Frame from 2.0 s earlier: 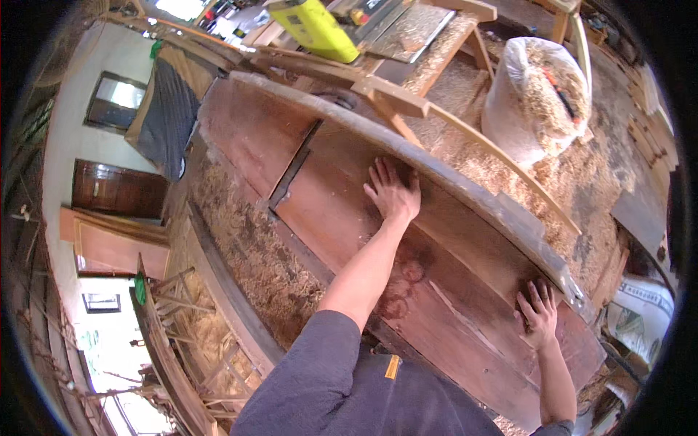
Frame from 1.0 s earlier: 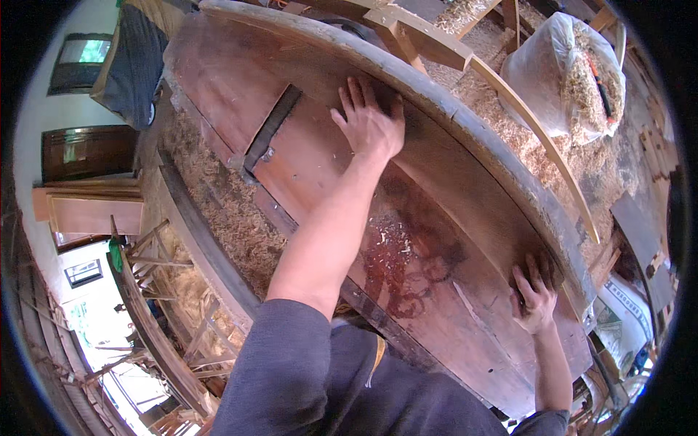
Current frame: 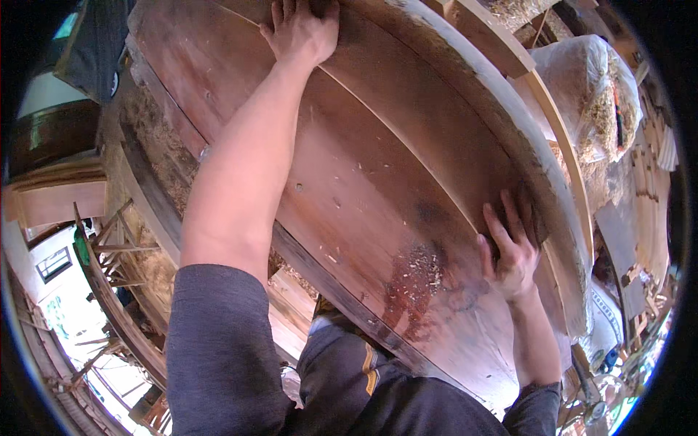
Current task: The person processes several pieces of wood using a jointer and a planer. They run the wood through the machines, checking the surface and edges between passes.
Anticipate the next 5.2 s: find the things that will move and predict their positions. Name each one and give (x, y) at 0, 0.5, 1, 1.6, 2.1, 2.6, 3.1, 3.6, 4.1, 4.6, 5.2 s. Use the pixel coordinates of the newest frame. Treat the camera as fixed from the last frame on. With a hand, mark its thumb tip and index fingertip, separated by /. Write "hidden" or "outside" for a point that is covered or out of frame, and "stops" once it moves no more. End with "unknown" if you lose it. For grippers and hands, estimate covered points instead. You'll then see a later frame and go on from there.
wooden board: (398, 104) (364, 61) (334, 30) (295, 10) (261, 0) outside (181, 7) (147, 80) (225, 223) (426, 418) (505, 336)
left hand: (331, 4)/outside outside outside outside (287, 6)/outside (378, 278)/(371, 253) (388, 282)/(379, 274) (373, 251)/(380, 245) (172, 197)/(207, 164) (324, 417)/(301, 391) (490, 361)/(515, 361)
right hand: (486, 237)/(487, 209) (403, 129)/(396, 97) (338, 66)/(333, 39) (312, 43)/(310, 19) (306, 28)/(304, 6) (291, 18)/outside (222, 30)/(219, 3) (175, 89)/(185, 91) (378, 352)/(343, 315) (480, 426)/outside (503, 401)/(525, 390)

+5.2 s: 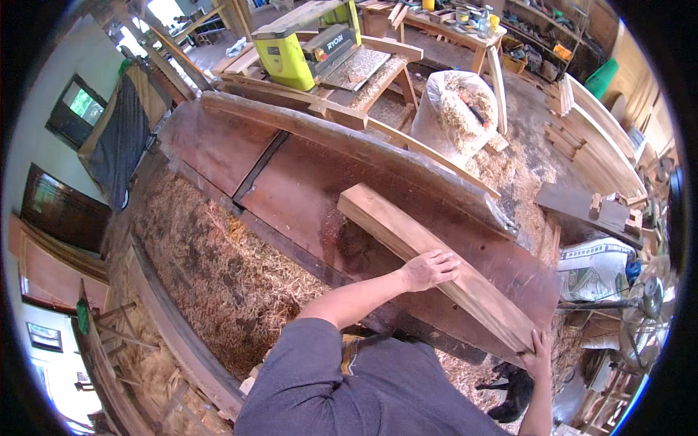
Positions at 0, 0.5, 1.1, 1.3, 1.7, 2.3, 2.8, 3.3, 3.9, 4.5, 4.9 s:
wooden board: (447, 272) (420, 213) (405, 200) (407, 202) (396, 197) (359, 179) (342, 175) (321, 162) (283, 144) (270, 136) (269, 135)
left hand: (439, 287)/(457, 269) (398, 196)/(379, 179) (384, 175)/(359, 165) (380, 176)/(356, 166) (362, 168)/(340, 159) (332, 154)/(310, 145) (320, 147)/(298, 139) (302, 143)/(283, 135) (261, 122)/(247, 117) (253, 118)/(242, 113) (265, 121)/(252, 115)
right hand: (519, 359)/(535, 332) (505, 295)/(510, 275) (498, 274)/(496, 258) (497, 274)/(495, 257) (482, 264)/(481, 250) (453, 243)/(450, 231) (439, 234)/(435, 224) (406, 222)/(403, 210) (337, 182)/(337, 172) (295, 155)/(292, 146) (282, 148)/(279, 139)

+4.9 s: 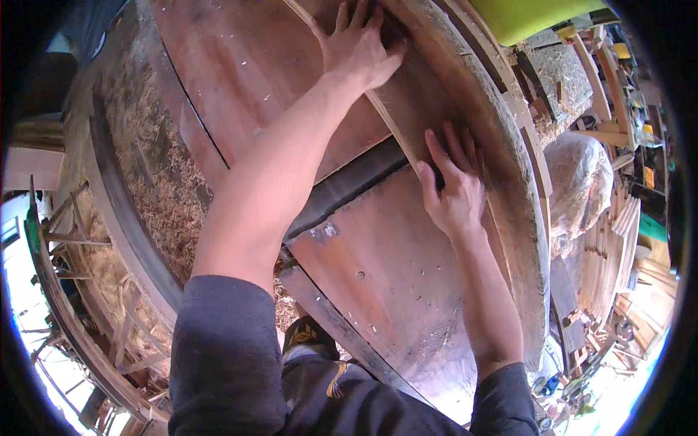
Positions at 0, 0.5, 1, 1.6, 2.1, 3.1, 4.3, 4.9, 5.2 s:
wooden board: (404, 93) (378, 50) outside (313, 241) (453, 375) (434, 401) (471, 390) (496, 341) (506, 327)
left hand: (403, 42)/(373, 4) (373, 3)/outside (322, 356)/(310, 339) (215, 195)/(272, 171) (441, 380)/(453, 352) (486, 335)/(483, 322) (474, 352)/(478, 332) (487, 285)/(487, 271) (499, 290)/(488, 283)
right hand: (427, 164)/(430, 135) (397, 105)/(400, 76) (289, 56)/(310, 5) (437, 361)/(421, 328) outside/(460, 419) (417, 408)/(450, 395) (466, 409)/(484, 405) (483, 381)/(499, 377) (494, 379)/(505, 370)

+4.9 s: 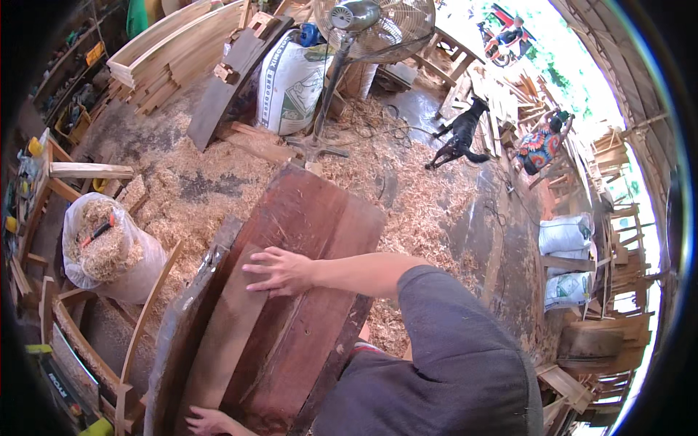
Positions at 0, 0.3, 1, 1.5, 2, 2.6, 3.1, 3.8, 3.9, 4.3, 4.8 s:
wooden board: (224, 343) (204, 352) (200, 381) (192, 393) (189, 401) (184, 410) (180, 414) (175, 431) (174, 433) outside outside
left hand: (194, 398)/(187, 412) (191, 375)/(194, 392) (176, 391)/(168, 411) (170, 403)/(164, 422) (165, 409)/(161, 427) (162, 417)/(157, 434) (161, 425)/outside outside outside outside outside
right hand: (284, 295)/(262, 288) (274, 279)/(252, 282) (258, 301)/(243, 299) (244, 317)/(231, 314) (236, 326)/(223, 325) (230, 341)/(217, 341) (221, 356)/(208, 359) (203, 390)/(192, 391) (200, 396)/(189, 396) (192, 416)/(182, 416) (186, 426)/(176, 426)

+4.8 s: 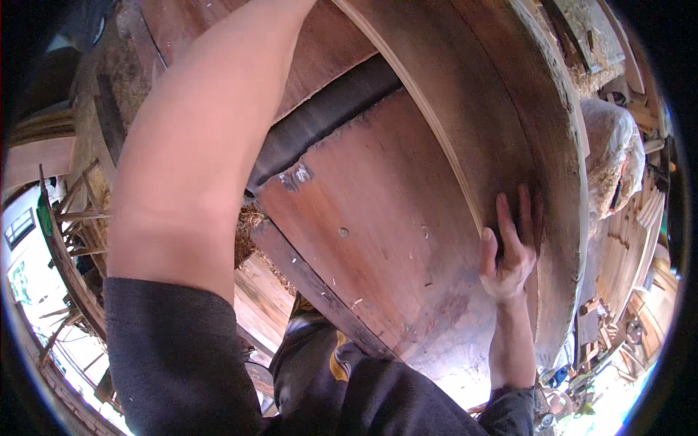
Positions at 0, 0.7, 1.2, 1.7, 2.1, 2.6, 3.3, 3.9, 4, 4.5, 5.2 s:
wooden board: (447, 71) (438, 57) (421, 39) (401, 8) outside outside (147, 3) (275, 358) (315, 401) outside outside
left hand: outside outside outside outside outside outside (277, 345)/(287, 333) (258, 375)/(264, 315) (306, 417)/(300, 369) outside outside
right hand: (491, 231)/(499, 199) (467, 172)/(474, 133) (438, 118)/(444, 79) (406, 60)/(409, 25) (386, 29)/outside outside (182, 51)/(218, 23) (398, 419)/(369, 403) outside/(392, 409) outside outside

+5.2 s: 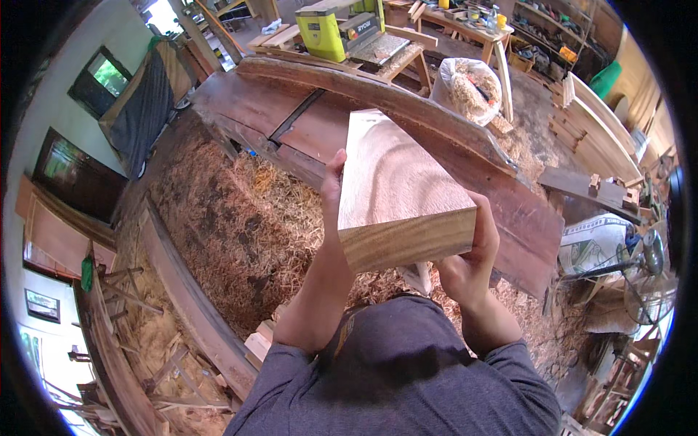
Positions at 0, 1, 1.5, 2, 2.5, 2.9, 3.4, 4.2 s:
wooden board: (395, 185) (402, 190) (325, 216) (363, 236) (360, 234) (416, 231) (426, 227) (429, 250)
left hand: (342, 154)/(384, 149) (346, 170)/(379, 160) (300, 264)/(307, 242) (294, 306)/(303, 282) (275, 257)/(286, 237) (337, 234)/(348, 213) (342, 214)/(320, 188) (353, 126)/(338, 120)
right hand: (422, 246)/(454, 183) (438, 247)/(483, 208) (342, 329)/(341, 299) (418, 233)/(420, 221) (460, 232)/(452, 202) (510, 266)/(514, 239) (520, 268)/(538, 236) (528, 280)/(543, 260)

